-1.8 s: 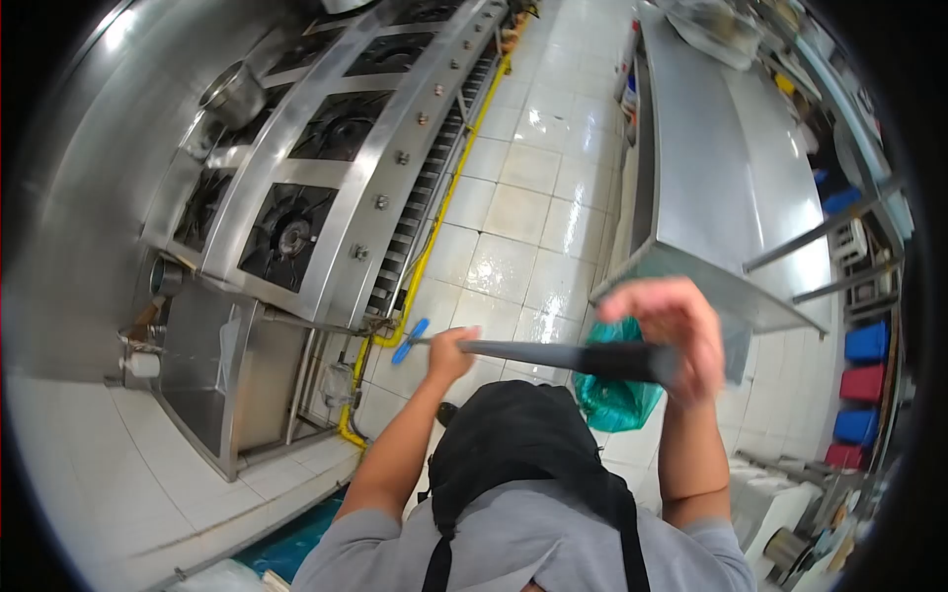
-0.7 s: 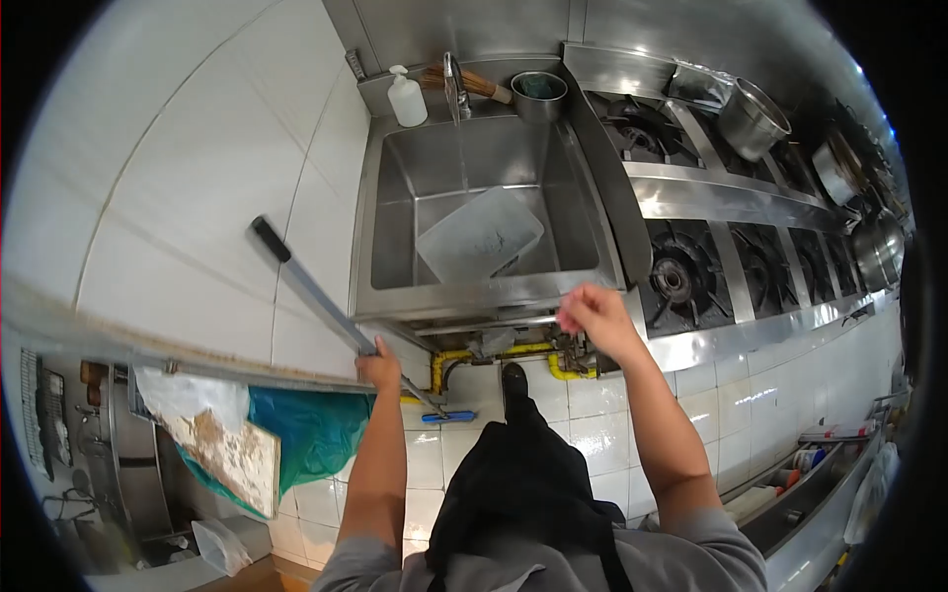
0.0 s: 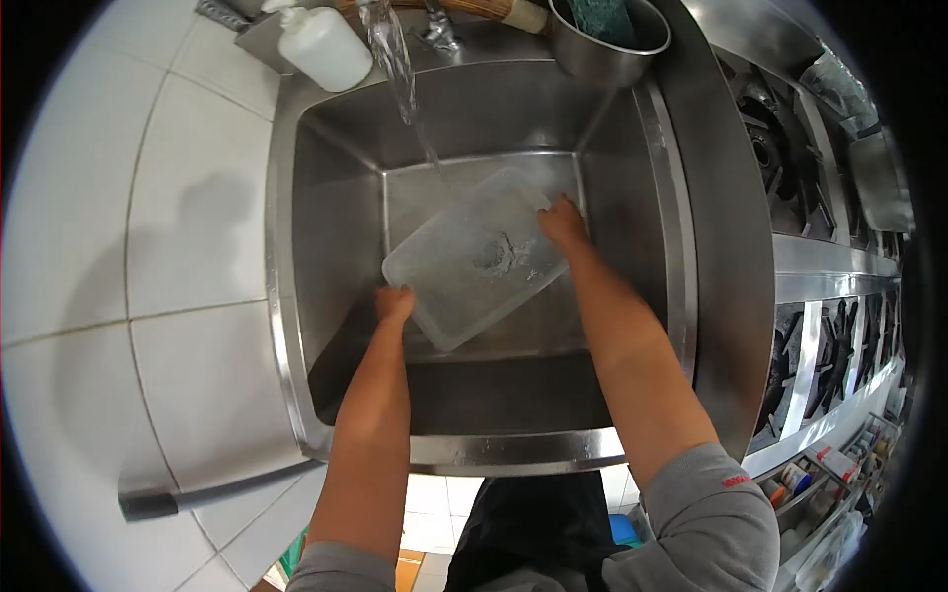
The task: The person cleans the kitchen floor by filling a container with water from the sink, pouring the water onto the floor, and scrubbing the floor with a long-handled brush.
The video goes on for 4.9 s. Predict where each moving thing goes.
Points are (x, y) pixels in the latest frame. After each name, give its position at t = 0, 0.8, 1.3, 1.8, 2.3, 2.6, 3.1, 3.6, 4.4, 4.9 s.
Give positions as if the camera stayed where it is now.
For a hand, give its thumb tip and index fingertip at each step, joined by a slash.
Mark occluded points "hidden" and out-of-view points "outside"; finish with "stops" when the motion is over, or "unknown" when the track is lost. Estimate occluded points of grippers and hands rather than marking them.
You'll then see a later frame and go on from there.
clear rectangular plastic container: (474, 259) (473, 290) (452, 408) outside outside outside (697, 582) (764, 544) (807, 473) (799, 444)
left hand: (405, 285)/(388, 291) (369, 284)/(368, 302) (274, 360)/(275, 383) (377, 569)/(368, 565) outside outside (717, 557)/(704, 561) (797, 507)/(794, 507) (832, 443)/(831, 440) (811, 412)/(809, 411)
right hand: (548, 208)/(558, 202) (571, 262)/(577, 272) (650, 394)/(653, 398) outside outside outside outside (748, 578)/(740, 583) (797, 508)/(793, 509) (802, 471)/(798, 475)

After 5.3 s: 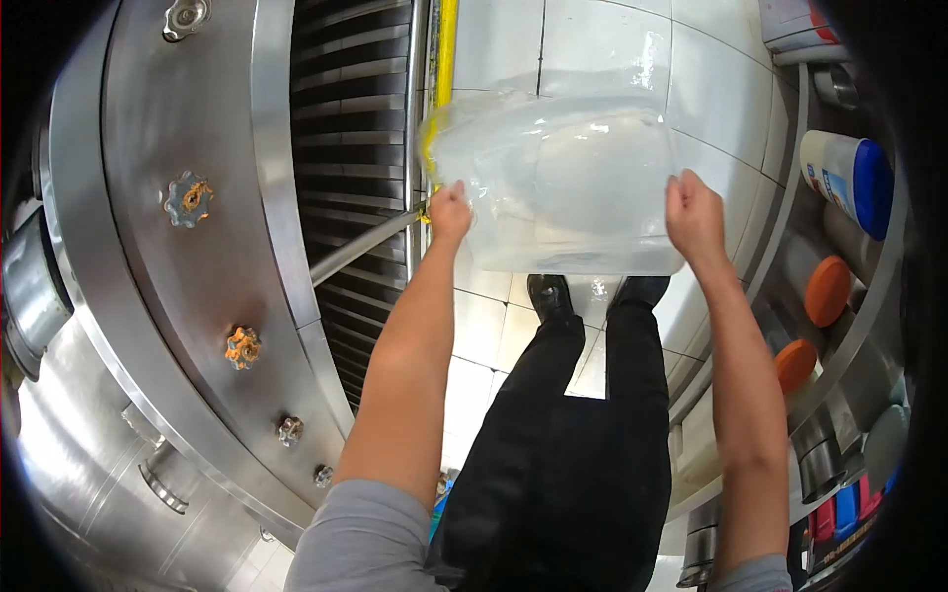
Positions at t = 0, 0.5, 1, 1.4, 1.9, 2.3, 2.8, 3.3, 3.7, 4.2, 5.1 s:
clear rectangular plastic container: (557, 185) (500, 217) (690, 224) (550, 223) (475, 326) (650, 244) (515, 253) (455, 330) (450, 221) (523, 338) (439, 564)
left hand: (462, 184)/(460, 201) (388, 220)/(392, 236) (584, 182)/(575, 194) (505, 268)/(503, 275) (442, 360)/(443, 364) (540, 260)/(525, 230) (496, 325)/(493, 307) (410, 383)/(412, 369) (474, 503)/(483, 495) outside outside
right hand: (673, 178)/(682, 194) (610, 203)/(621, 221) (796, 244)/(793, 255) (578, 214)/(587, 212) (491, 304)/(497, 303) (756, 272)/(753, 277) (473, 250)/(485, 235) (360, 369)/(383, 376) (420, 366)/(454, 399) (387, 370)/(409, 350) (409, 587)/(407, 591)

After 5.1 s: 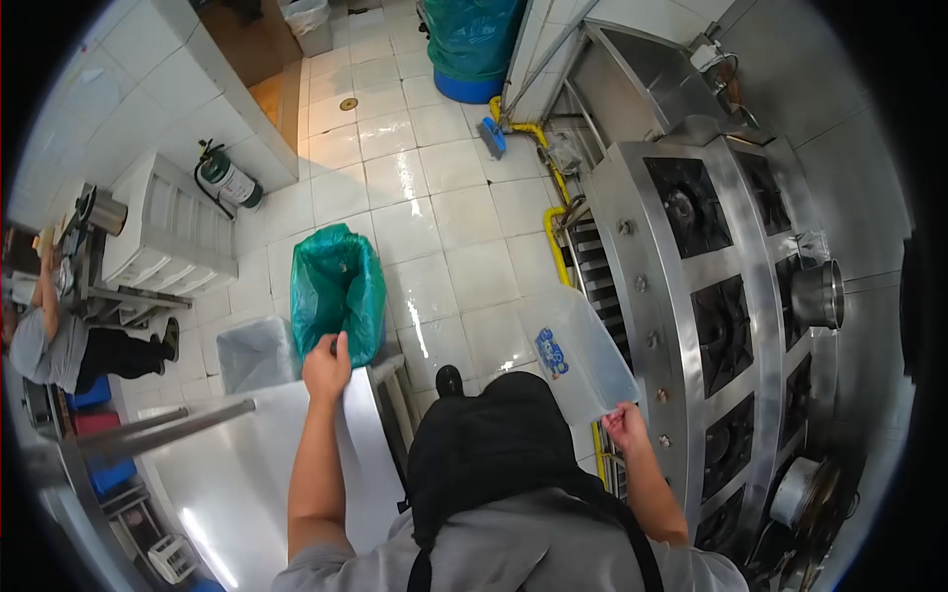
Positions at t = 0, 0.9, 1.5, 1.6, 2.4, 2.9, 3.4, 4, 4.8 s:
long-handled floor brush with blue head: (545, 59) (545, 59) (545, 59) (545, 59) (545, 59) (572, 57) (586, 58) (585, 132) (552, 158)
clear rectangular plastic container: (578, 352) (646, 42) (663, 58) (664, 60) (624, 45) stops
left hand: (342, 335)/(338, 339) (347, 345)/(340, 354) (303, 112)/(301, 118) (337, 80)/(335, 86) (496, 25)/(490, 27) (476, 35)/(470, 39) (400, 42)/(399, 45) (556, 34)/(553, 31) (562, 84)/(561, 84)
right hand: (618, 405)/(621, 410) (692, 99)/(692, 98) (704, 89)/(703, 89) (700, 84)/(699, 85) (651, 22)/(651, 25) outside outside outside (531, 21)/(531, 20)

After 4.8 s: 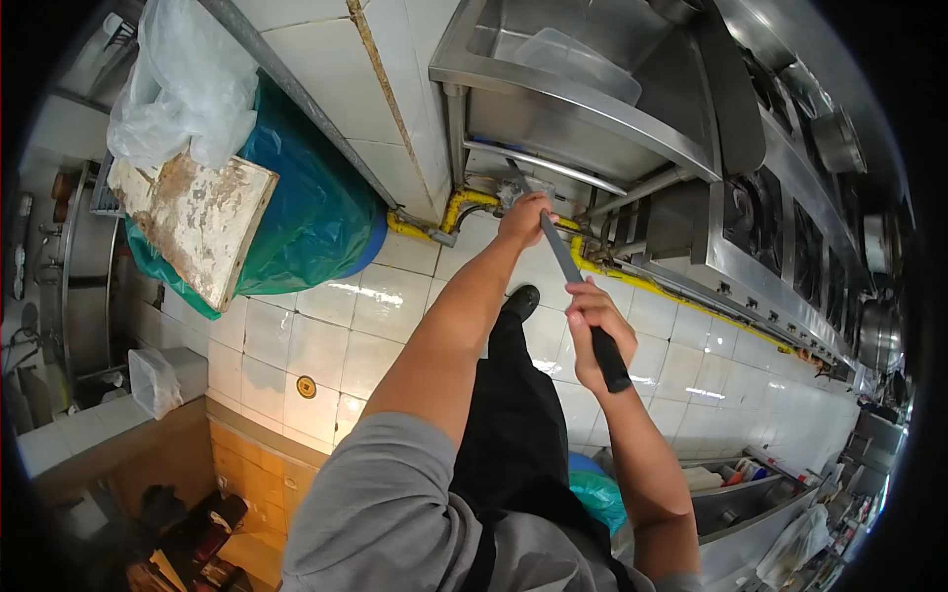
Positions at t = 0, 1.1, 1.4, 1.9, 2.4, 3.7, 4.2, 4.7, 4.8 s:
long-handled floor brush with blue head: (552, 237) (668, 274) (639, 387) (524, 355) (563, 347) (617, 407) (505, 432) (649, 398) (613, 398)
left hand: (557, 219)/(548, 214) (665, 271)/(639, 273) (628, 393)/(609, 389) (518, 347)/(509, 347) (591, 346)/(582, 345) (661, 407)/(659, 407) (558, 435)/(546, 438) (677, 408)/(666, 413) (645, 408)/(633, 415)
right hand: (573, 311)/(581, 321) (807, 490)/(802, 482) unknown

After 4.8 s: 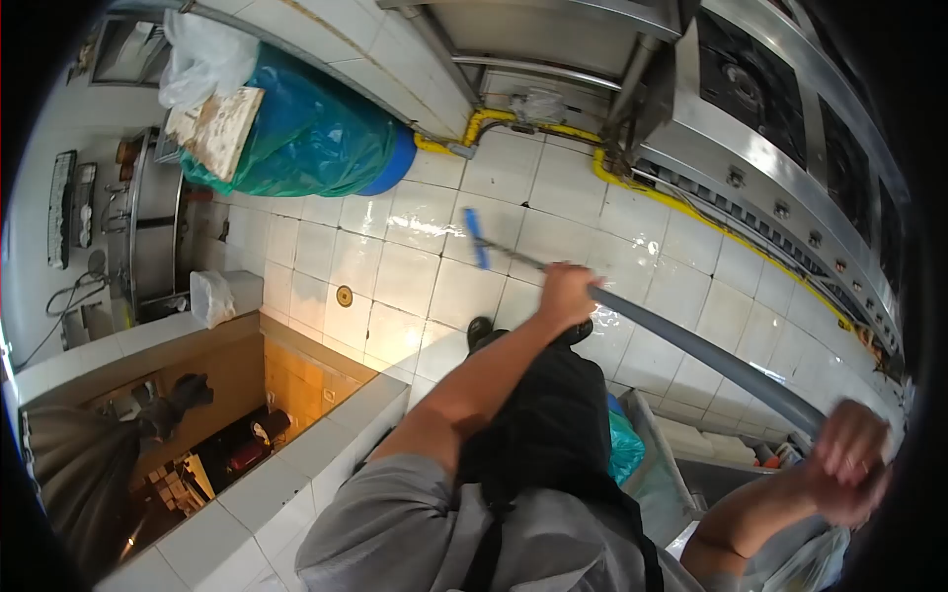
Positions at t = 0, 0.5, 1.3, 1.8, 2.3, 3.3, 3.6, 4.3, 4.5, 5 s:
long-handled floor brush with blue head: (604, 297) (480, 236) (521, 211) (579, 242) (739, 370) (753, 325) (751, 272) (728, 395) (718, 469) (717, 530)
left hand: (603, 281)/(586, 288) (512, 238)/(497, 246) (570, 246)/(559, 245) (579, 250)/(563, 252) (687, 355)/(675, 345) (714, 324)/(696, 315) (707, 287)/(693, 279) (663, 403)/(662, 388) (657, 461)/(658, 446) (676, 502)/(679, 492)

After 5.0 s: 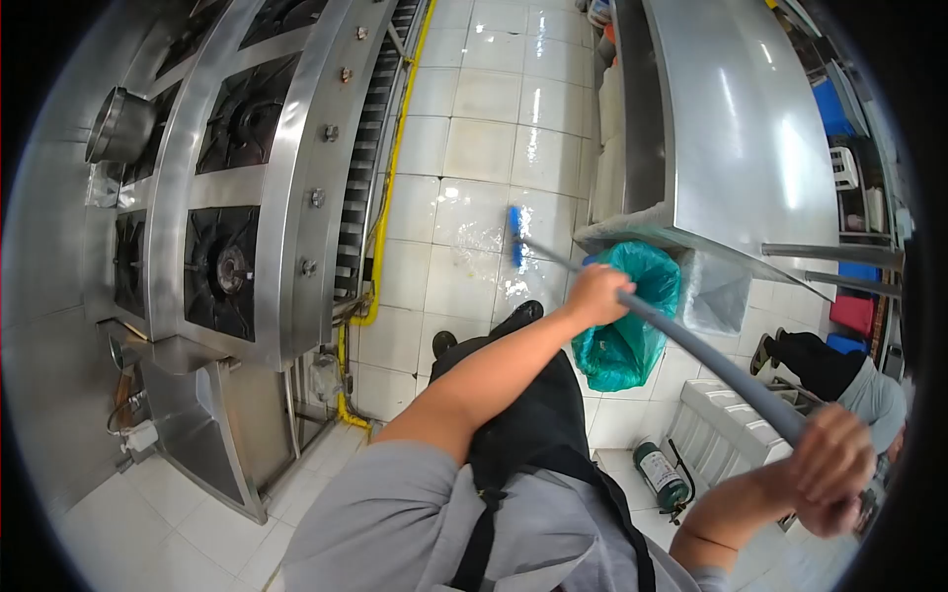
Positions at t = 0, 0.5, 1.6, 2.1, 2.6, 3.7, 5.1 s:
long-handled floor brush with blue head: (634, 303) (538, 296) (524, 356) (503, 366) (498, 426) (538, 555) (278, 515)
left hand: (632, 293)/(617, 295) (540, 286)/(530, 290) (540, 339)/(523, 346) (498, 373)/(486, 381) (491, 454)/(481, 453) (457, 532)/(453, 531) (275, 485)/(283, 475)
right hand: (849, 503)/(827, 495) (769, 329)/(752, 349) (734, 390)/(724, 398) (627, 532)/(623, 528) outside outside (197, 375)/(206, 363)

